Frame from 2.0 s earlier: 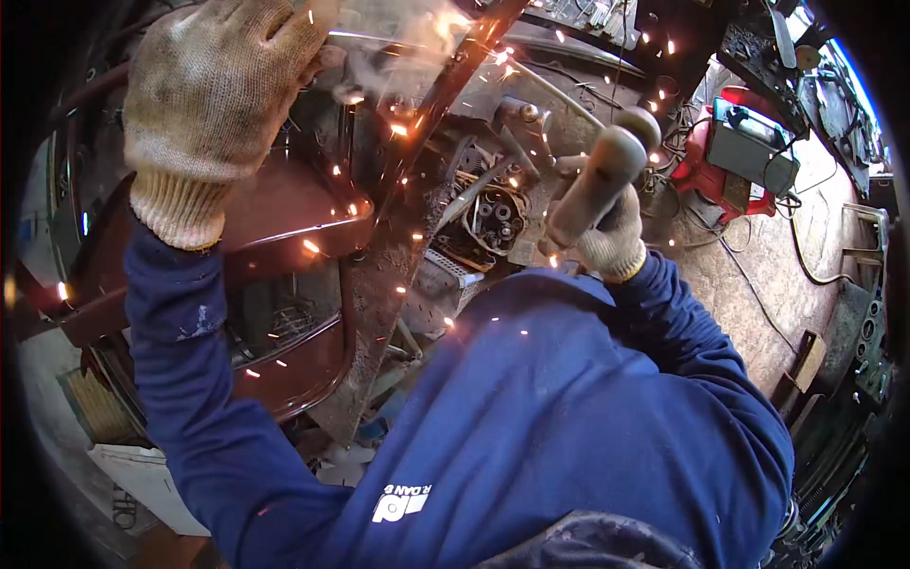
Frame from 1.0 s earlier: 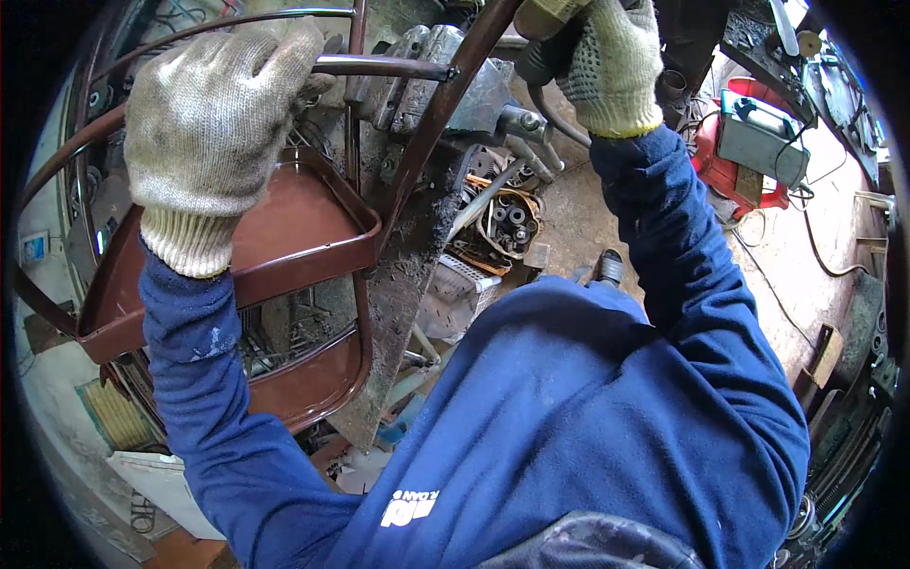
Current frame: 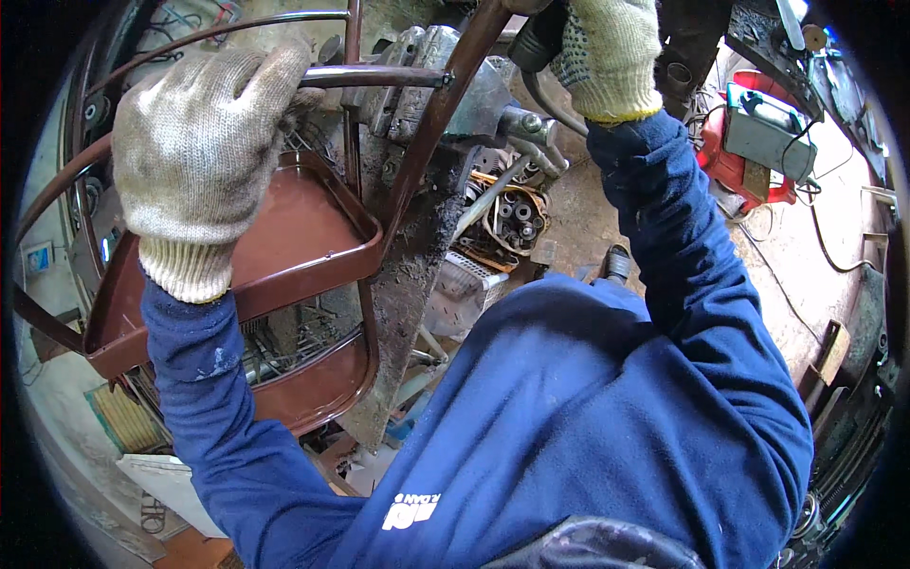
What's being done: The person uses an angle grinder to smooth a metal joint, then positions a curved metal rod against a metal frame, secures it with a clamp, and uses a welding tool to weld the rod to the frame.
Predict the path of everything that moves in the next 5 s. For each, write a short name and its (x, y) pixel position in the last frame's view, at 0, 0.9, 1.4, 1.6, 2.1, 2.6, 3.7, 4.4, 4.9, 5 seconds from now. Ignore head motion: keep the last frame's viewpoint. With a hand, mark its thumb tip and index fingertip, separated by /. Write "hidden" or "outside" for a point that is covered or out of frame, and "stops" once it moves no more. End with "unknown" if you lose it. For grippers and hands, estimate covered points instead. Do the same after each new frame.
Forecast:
welding electrode holder with rod: (535, 20) (530, 24) (634, 203) (575, 185) (547, 170) hidden (543, 170) (597, 160) (548, 171) (543, 171)
left hand: (272, 96)/(307, 40) (282, 96)/(320, 38) (278, 96)/(311, 40) (302, 84)/(339, 27) (299, 84)/(337, 28) (286, 97)/(316, 37) (273, 97)/(324, 34) (255, 106)/(308, 43) (263, 102)/(311, 36) (269, 98)/(318, 33)
right hand: outside outside (572, 224)/(577, 189) (548, 203)/(557, 174) (535, 213)/(549, 167) (526, 206)/(540, 171) (525, 213)/(539, 173) (533, 228)/(539, 174) (530, 210)/(543, 171) (529, 208)/(541, 170)

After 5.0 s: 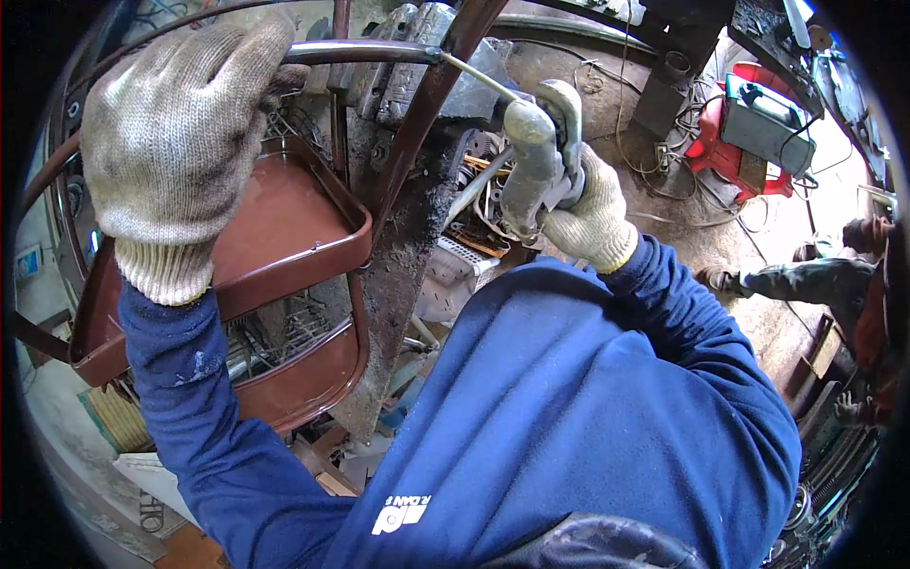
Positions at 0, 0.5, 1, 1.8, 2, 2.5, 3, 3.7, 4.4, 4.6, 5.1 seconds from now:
welding electrode holder with rod: (540, 156) (545, 149) (574, 159) (542, 155) (541, 156) (573, 165) (544, 165) (539, 161) (554, 166) (541, 162) (571, 177)
left hand: (250, 82)/(303, 10) (246, 80)/(295, 11) (254, 70)/outside (262, 79)/(317, 7) (264, 73)/(311, 5) (268, 76)/(303, 15) (266, 76)/(299, 11) (256, 81)/(303, 10) (257, 78)/(304, 11) (262, 79)/(303, 12) (259, 77)/(296, 16)

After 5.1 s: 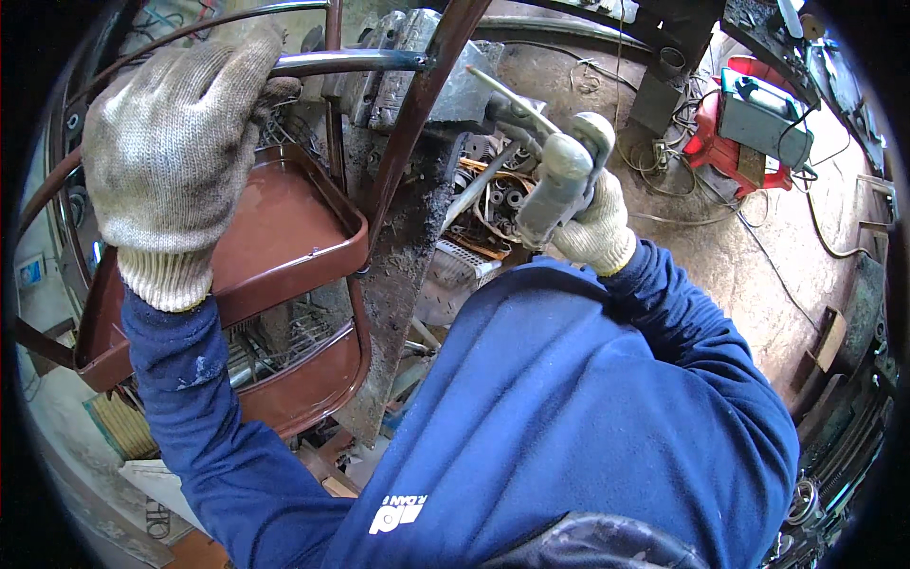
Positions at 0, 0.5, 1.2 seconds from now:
welding electrode holder with rod: (566, 176) (602, 166) (632, 170)
right hand: (531, 206)/(539, 170) (561, 197)/(575, 167) (581, 202)/(604, 165)

